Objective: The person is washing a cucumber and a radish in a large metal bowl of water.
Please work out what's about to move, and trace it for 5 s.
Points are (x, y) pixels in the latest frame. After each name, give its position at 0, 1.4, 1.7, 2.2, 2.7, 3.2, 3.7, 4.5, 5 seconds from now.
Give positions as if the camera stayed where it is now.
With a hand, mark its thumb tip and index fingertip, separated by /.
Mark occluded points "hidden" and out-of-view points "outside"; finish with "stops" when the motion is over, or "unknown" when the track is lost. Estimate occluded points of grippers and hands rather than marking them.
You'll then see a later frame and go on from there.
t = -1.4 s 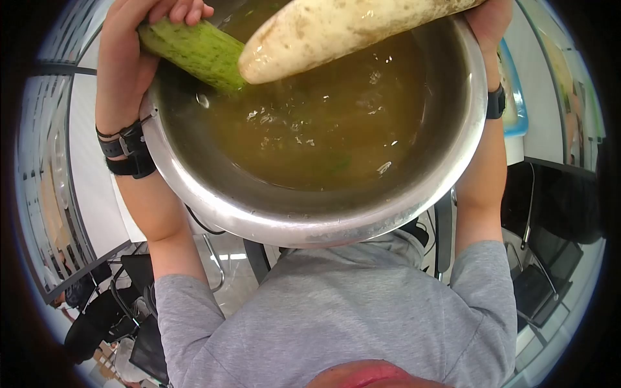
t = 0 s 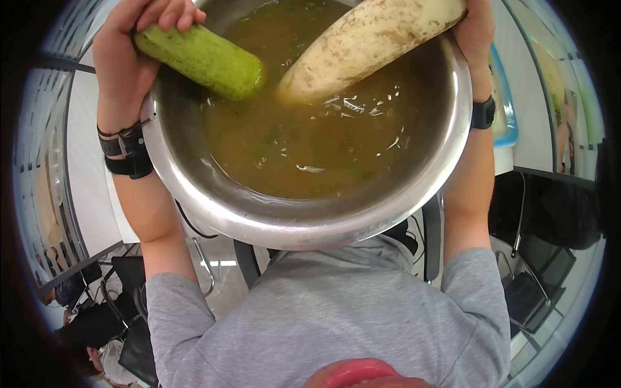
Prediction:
light green cucumber: (202, 60) (199, 56) (192, 59) (193, 58) (204, 53) (191, 57) (193, 48) (201, 54) (196, 63)
white daikon radish: (374, 39) (383, 27) (364, 37) (384, 25) (388, 23) (365, 34) (355, 33) (381, 30) (364, 40)
left hand: outside/(128, 28) outside/(119, 33) outside/(145, 33) outside/(147, 32) outside/(112, 30) outside/(145, 32) outside/(210, 4) outside/(106, 30) outside/(153, 26)

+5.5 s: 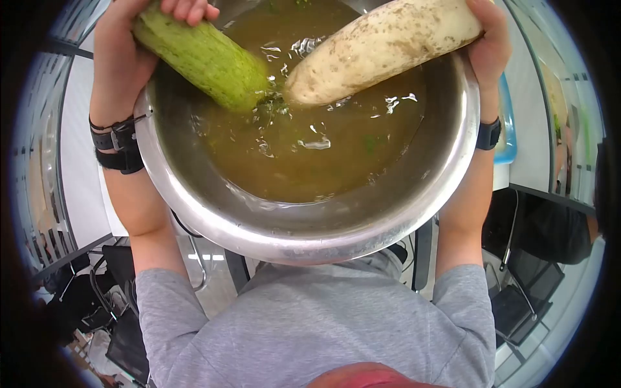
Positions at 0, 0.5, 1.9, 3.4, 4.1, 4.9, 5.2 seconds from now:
white daikon radish: (384, 47) (396, 41) (385, 47) (389, 42) (376, 47) (376, 47) (368, 44)
left hand: outside/(154, 13) outside/(110, 9) outside/(125, 9) outside/(128, 19) outside/(150, 21) outside/(137, 12) outside/(172, 29)
right hand: outside (456, 2)/outside outside outside outside stops

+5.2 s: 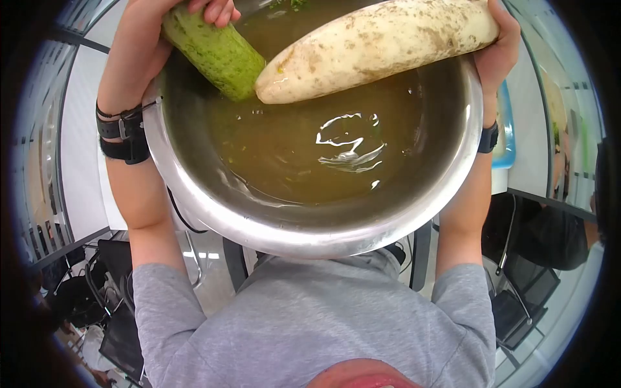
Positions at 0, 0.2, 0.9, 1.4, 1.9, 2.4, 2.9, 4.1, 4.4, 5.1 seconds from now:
light green cucumber: (213, 54) (211, 54) (221, 40) (214, 51) (217, 45) (214, 41) (214, 52) (208, 57) (208, 58) (220, 47)
white daikon radish: (378, 47) (380, 47) (401, 46) (381, 51) (404, 49) (402, 46) (380, 49) (383, 52) (377, 49) (404, 45)
left hand: outside/(191, 17) outside/(172, 13) outside outside/(184, 8) outside/(130, 0) outside/(120, 4) outside/(172, 10) outside/(160, 14) outside/(195, 22) unknown
right hand: (493, 3)/outside (491, 2)/outside (467, 7)/outside (494, 5)/outside (474, 10)/outside (469, 1)/outside (495, 5)/outside (489, 5)/outside (496, 4)/outside (471, 10)/outside

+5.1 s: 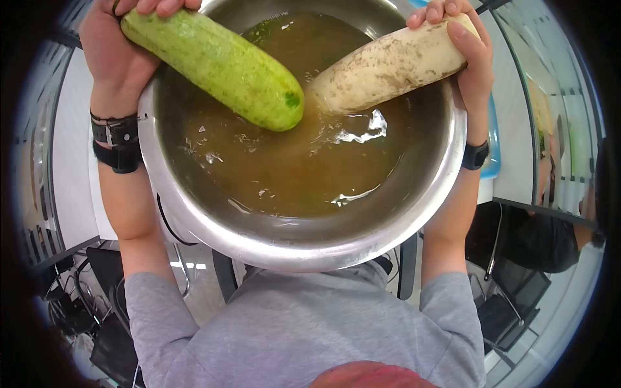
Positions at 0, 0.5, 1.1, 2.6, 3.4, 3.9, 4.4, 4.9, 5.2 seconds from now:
light green cucumber: (215, 64) (206, 70) (211, 73) (202, 75) (215, 64) (204, 70) (203, 70) (215, 60) (211, 60)
white daikon radish: (392, 66) (373, 72) (378, 73) (364, 60) (390, 69) (366, 71) (372, 71) (386, 66) (378, 71)
left hand: outside/(115, 17) outside/(159, 21) outside/(138, 16) outside/(147, 24) outside/(117, 16) outside/(157, 29) outside/(138, 25) outside/(108, 16) outside/(132, 9)
right hand: (460, 33)/(450, 13) (480, 23)/(466, 4) (476, 30)/(463, 11) (486, 21)/(467, 13) (465, 28)/(454, 11) (487, 21)/(475, 14) (487, 31)/(472, 12) (454, 24)/(448, 9) (470, 24)/(458, 8)

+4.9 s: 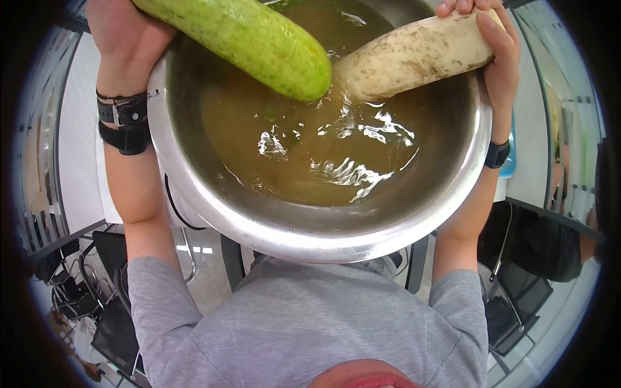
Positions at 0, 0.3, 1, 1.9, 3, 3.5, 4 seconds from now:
light green cucumber: (237, 36) (234, 34) (225, 44) (227, 46) (241, 39) (237, 49) (242, 52)
white daikon radish: (417, 54) (408, 59) (396, 56) (421, 59) (449, 60) (419, 51) (425, 69)
right hand: (488, 20)/(481, 5) (502, 22)/(489, 6) (513, 25)/(501, 10) outside (497, 65)/(490, 11) (534, 65)/(508, 18) (541, 77)/(516, 40)

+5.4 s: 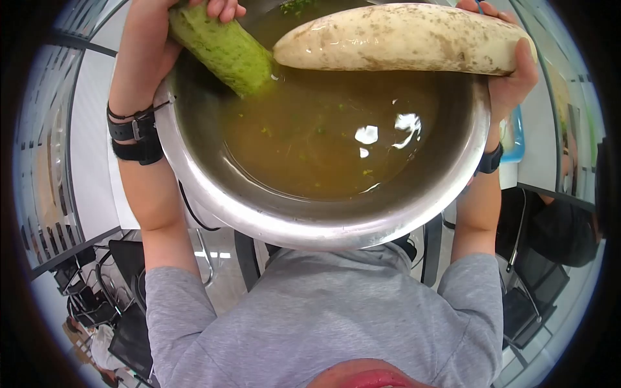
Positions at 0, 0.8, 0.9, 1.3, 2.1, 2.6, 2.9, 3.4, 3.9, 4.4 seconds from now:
light green cucumber: (221, 48) (235, 39) (237, 29) (233, 26) (223, 44) (229, 49) (238, 22) (225, 36) (219, 42) (227, 52)
white daikon radish: (404, 40) (428, 54) (431, 54) (429, 53) (397, 36) (424, 54) (423, 55) (418, 55) (394, 36) (415, 50)
left hand: outside/(188, 8) outside/(115, 4) outside/(114, 7) outside outside/(184, 5) outside/(128, 6) outside/(110, 11) outside outside/(174, 1) outside/(131, 6)
right hand: (535, 57)/(510, 19) (489, 48)/(473, 4) (489, 48)/(473, 5) (490, 48)/(473, 4) (541, 57)/(507, 17) (505, 50)/(479, 6) (503, 50)/(478, 7) (520, 59)/(488, 11) (539, 57)/(505, 17) (522, 56)/(491, 11)

